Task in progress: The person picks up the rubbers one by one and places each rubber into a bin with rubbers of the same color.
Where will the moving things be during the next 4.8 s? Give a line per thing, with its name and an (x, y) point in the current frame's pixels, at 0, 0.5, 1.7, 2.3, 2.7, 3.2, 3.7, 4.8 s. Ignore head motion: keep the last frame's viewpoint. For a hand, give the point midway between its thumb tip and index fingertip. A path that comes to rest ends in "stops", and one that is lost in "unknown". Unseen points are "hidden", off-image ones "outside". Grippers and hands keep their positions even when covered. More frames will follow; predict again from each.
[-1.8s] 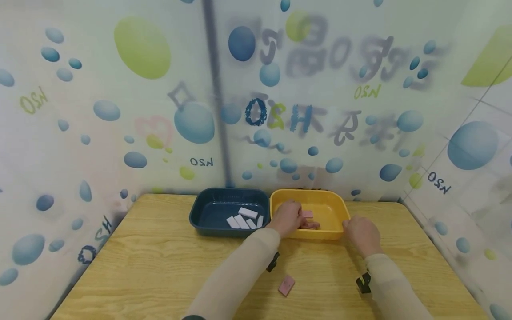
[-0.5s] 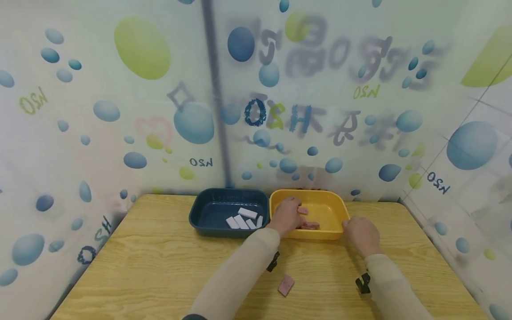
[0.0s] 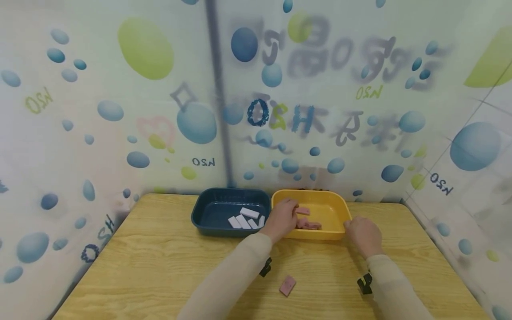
left hand: (294, 211) (290, 217) (287, 244) (284, 259) (282, 273) (284, 289) (283, 295) (280, 292)

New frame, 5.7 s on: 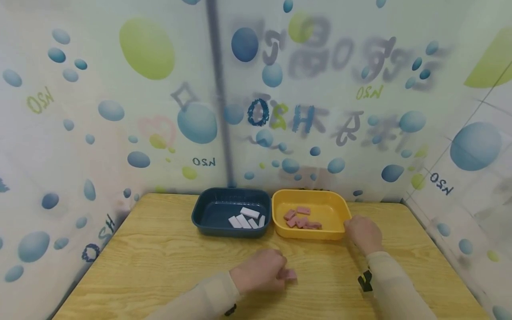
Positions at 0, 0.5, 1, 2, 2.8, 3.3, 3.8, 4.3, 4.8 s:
pink rubber: (289, 275) (291, 266) (294, 256) (304, 240) (310, 228) (313, 221) (315, 219) stops
left hand: (278, 281) (278, 268) (285, 255) (297, 240) (302, 230) (304, 224) (307, 223) (309, 219) (311, 220)

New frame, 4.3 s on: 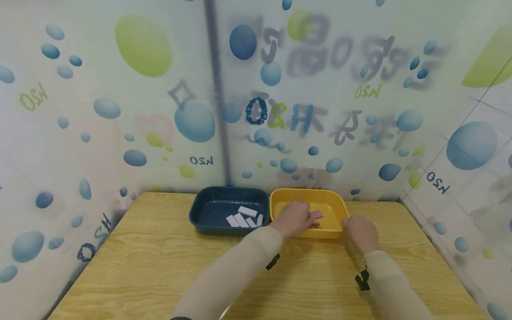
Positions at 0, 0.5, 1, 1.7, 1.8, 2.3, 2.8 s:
left hand: (307, 218) (309, 219) (305, 217) (304, 217) (305, 216) (306, 214) (296, 211)

